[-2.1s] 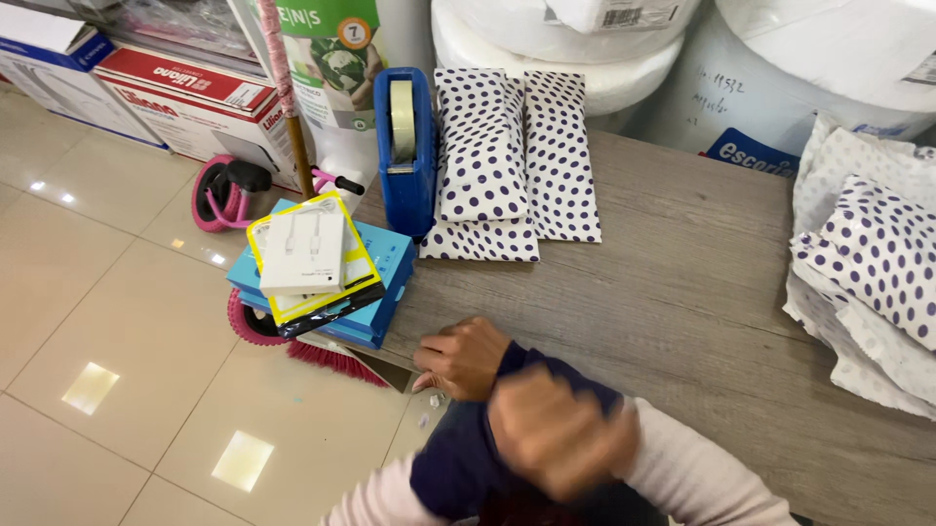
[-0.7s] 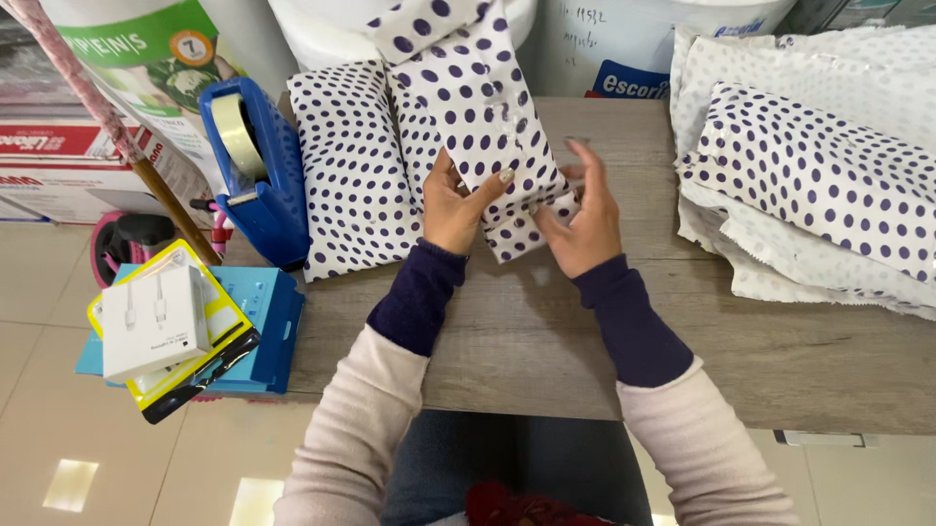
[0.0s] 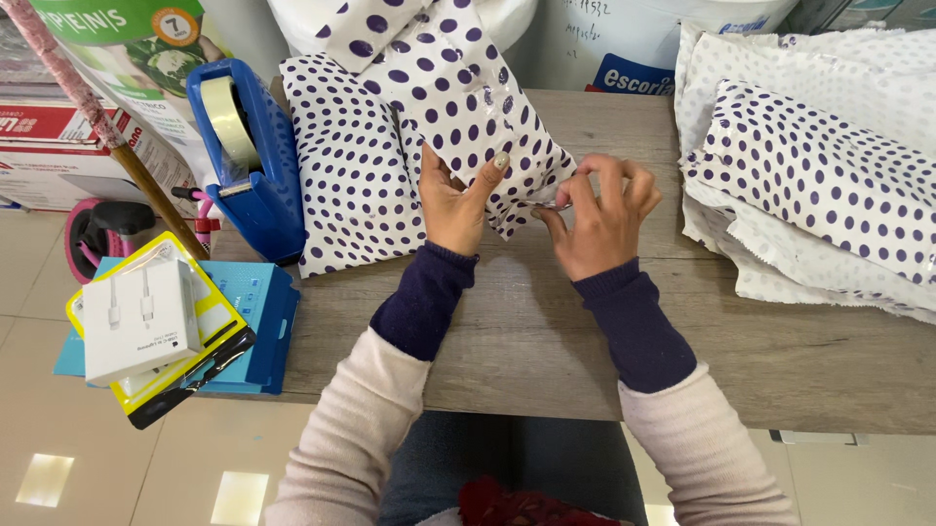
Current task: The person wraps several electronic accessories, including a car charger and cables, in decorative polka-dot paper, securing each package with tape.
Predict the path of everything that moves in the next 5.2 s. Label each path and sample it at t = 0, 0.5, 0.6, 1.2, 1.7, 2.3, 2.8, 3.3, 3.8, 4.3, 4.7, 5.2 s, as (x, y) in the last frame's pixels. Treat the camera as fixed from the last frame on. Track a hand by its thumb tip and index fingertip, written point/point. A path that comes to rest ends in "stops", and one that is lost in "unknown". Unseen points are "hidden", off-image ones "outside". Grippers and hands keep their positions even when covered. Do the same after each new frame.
polka-dot wrapping paper: (461, 110) (440, 116) (427, 123) (520, 158) (533, 182) (449, 200) (443, 204) (467, 191) (481, 188) (486, 191) stops
left hand: (492, 160)/(448, 126) (471, 141)/(430, 116) (448, 140)/(413, 124) (495, 151)/(493, 117) (536, 227)/(536, 135) (483, 222)/(518, 130) (485, 233)/(507, 131) (489, 230)/(505, 126) (494, 236)/(511, 129) (502, 241)/(518, 136) (497, 238)/(526, 137) (493, 241)/(531, 140)
right hand: (544, 207)/(566, 207) (537, 216)/(549, 227) (526, 230)/(545, 227) (575, 176)/(609, 135) (598, 176)/(712, 102) (586, 194)/(606, 134) (630, 187)/(615, 186) (673, 177)/(664, 177) (653, 157)/(690, 146) (674, 173)/(660, 148) (727, 157)/(728, 137) (700, 152)/(696, 152)

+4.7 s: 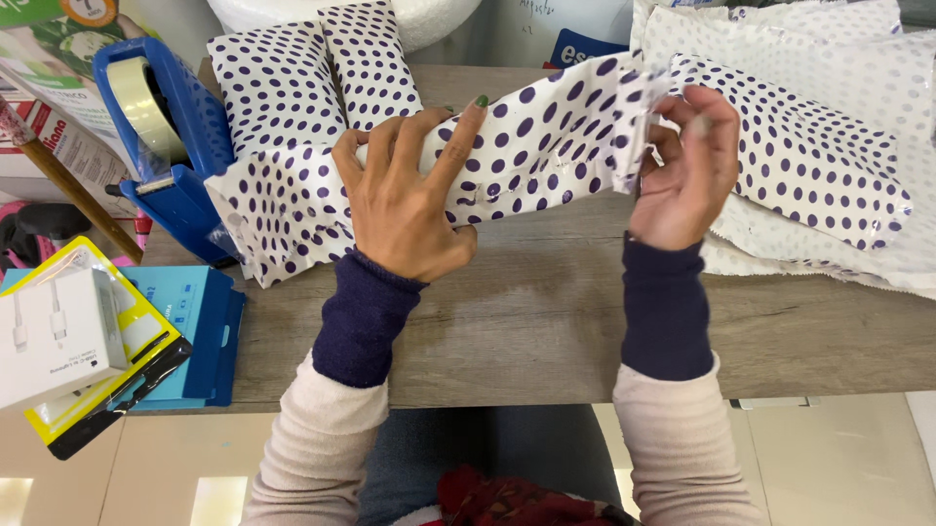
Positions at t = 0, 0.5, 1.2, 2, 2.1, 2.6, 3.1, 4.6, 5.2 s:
polka-dot wrapping paper: (439, 168) (446, 171) (488, 172) (481, 148) (480, 141) (483, 134) (507, 111) (497, 167) (481, 167)
left hand: (455, 219)/(477, 108) (451, 222)/(482, 111) (468, 242)/(479, 118) (442, 235)/(435, 101) (447, 223)/(432, 90) (464, 209)/(442, 86) (481, 190)/(439, 85) (470, 154)/(462, 127) (476, 153)/(462, 148)
right hand: (684, 124)/(684, 104) (657, 121)/(653, 121) (702, 118)/(698, 159) (783, 131)/(828, 74) (767, 138)/(804, 85) (717, 115)/(719, 106) (683, 126)/(689, 116) (522, 170)/(529, 117) (494, 189)/(517, 181)

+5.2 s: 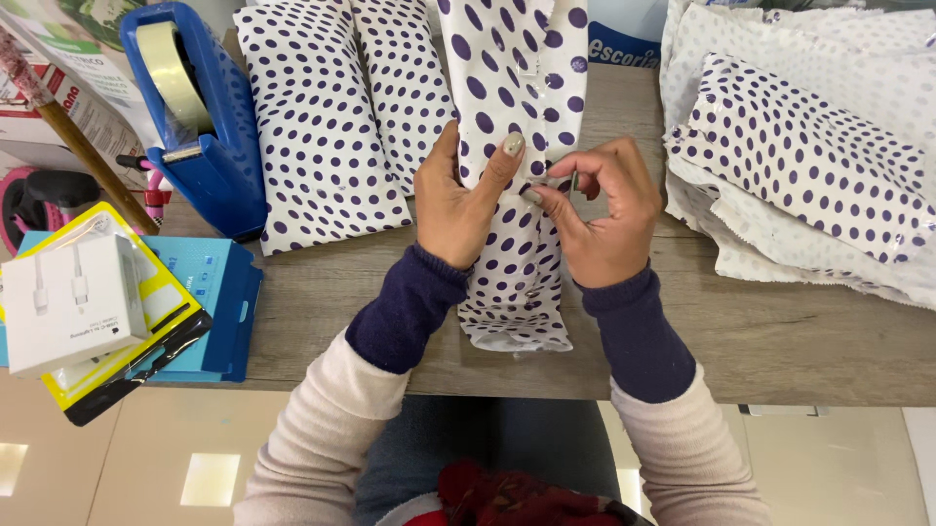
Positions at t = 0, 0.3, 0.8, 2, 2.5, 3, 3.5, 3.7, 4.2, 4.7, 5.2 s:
polka-dot wrapping paper: (516, 153) (517, 153) (521, 140) (509, 132) (500, 135) (493, 136) (489, 147) (490, 139) (487, 140) (479, 141) (445, 131)
left hand: (514, 138)/(497, 133) (515, 137)/(493, 143) (529, 159)/(485, 140) (522, 144)/(481, 117) (505, 157)/(456, 131) (505, 156)/(415, 130) (489, 126)/(405, 108) (503, 148)/(402, 118) (501, 146)/(403, 129) (456, 140)/(384, 125) (417, 179)/(395, 152)
right hand: (528, 176)/(552, 169) (530, 173)/(555, 173) (535, 173)/(560, 179) (522, 186)/(557, 192) (543, 183)/(549, 195) (540, 188)/(561, 175) (521, 191)/(532, 169) (537, 180)/(538, 182) (551, 183)/(546, 175) (529, 191)/(542, 187) (508, 210)/(533, 200)

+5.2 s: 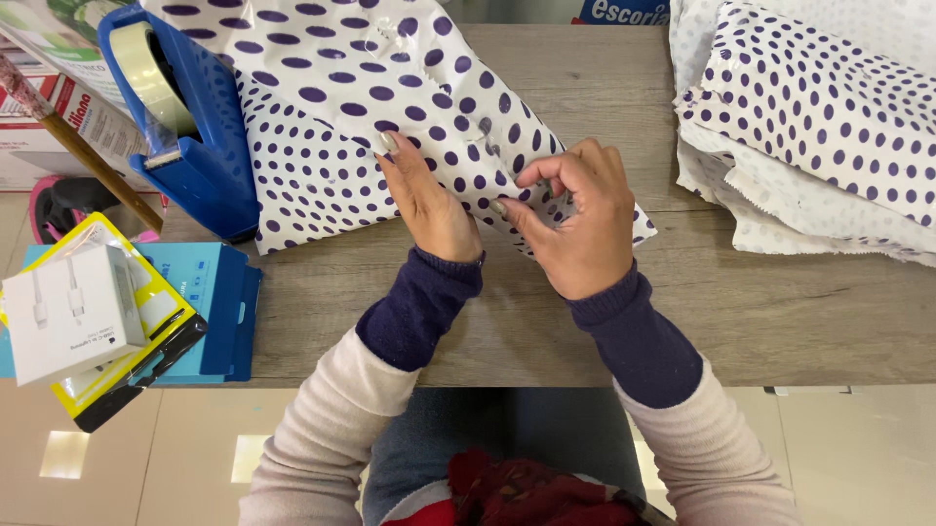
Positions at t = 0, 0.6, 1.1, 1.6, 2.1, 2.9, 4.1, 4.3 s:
polka-dot wrapping paper: (431, 117) (423, 106) (454, 137) (464, 196) (457, 204) (458, 183) (484, 226) (483, 218)
left hand: (409, 169)/(385, 143) (425, 176)/(403, 158) (464, 137)/(437, 92) (498, 197)/(515, 154) (491, 200)/(505, 190) (475, 176)/(474, 172) (543, 279)/(535, 270) (543, 292)/(534, 275)
right hand: (501, 198)/(526, 186) (508, 187)/(539, 193) (521, 190)/(534, 191) (516, 218)/(527, 207) (512, 214)/(529, 205) (552, 242)/(570, 188) (541, 248)/(562, 256) (538, 250)/(559, 257)

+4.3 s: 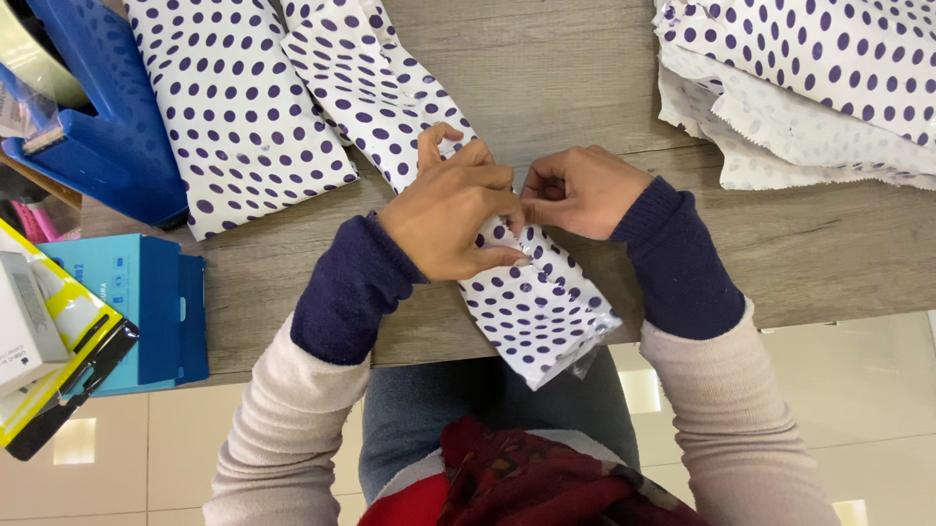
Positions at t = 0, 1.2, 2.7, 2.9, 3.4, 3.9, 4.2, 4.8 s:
polka-dot wrapping paper: (446, 175) (445, 168) (463, 259) (462, 253) (463, 243) stops
left hand: (518, 252)/(507, 235) (505, 201)/(505, 191) (492, 192)/(485, 80) (480, 173)/(485, 105) (470, 156)/(471, 137) (477, 140)/(469, 138) (474, 133)/(468, 133) (446, 114)/(446, 103)
right hand: (511, 206)/(534, 211) (536, 233)/(545, 230) (511, 174)/(548, 167) (504, 183)/(534, 159) (493, 185)/(487, 168) (496, 178)/(494, 156) (495, 177)/(495, 153) (508, 142)/(498, 123)

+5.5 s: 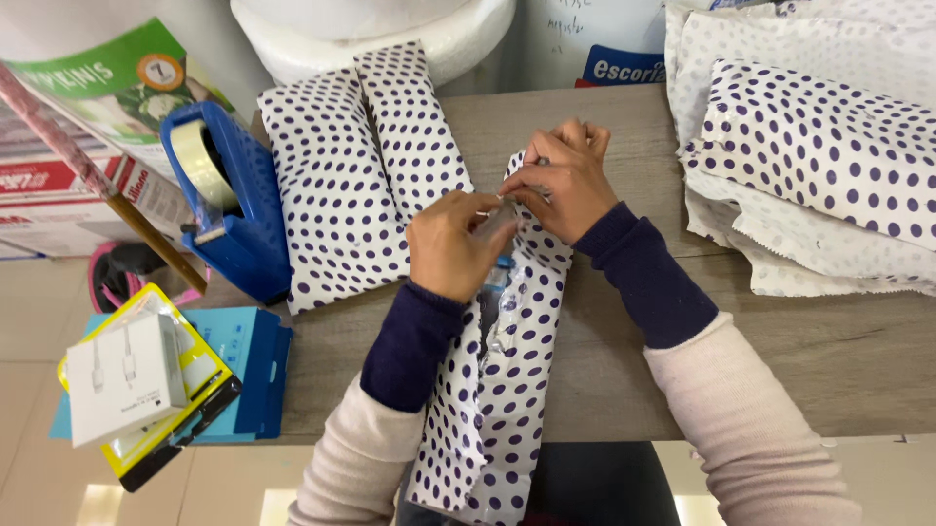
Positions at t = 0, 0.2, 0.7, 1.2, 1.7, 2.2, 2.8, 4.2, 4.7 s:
polka-dot wrapping paper: (500, 351) (496, 347) (507, 321) (523, 318) (523, 231) (734, 113) outside (908, 136) (908, 136)
black and blue car charger box: (494, 292) (493, 318) (502, 312) (498, 318) (564, 272) (573, 204) (567, 194) (554, 188) (417, 284)
left hand: (507, 216)/(498, 203) (482, 209)/(481, 202) (421, 198)/(418, 198) (414, 199)/(406, 198) (382, 143)/(376, 140) outside outside (520, 281)/(524, 222) (374, 316)/(344, 271)
right hand: (503, 193)/(510, 188) (498, 193)/(503, 183) (550, 229)/(598, 235) (513, 334)/(513, 250) (567, 309)/(605, 233) (598, 253)/(627, 212) (646, 192)/(673, 174) (573, 239)/(622, 172) (528, 298)/(552, 192)

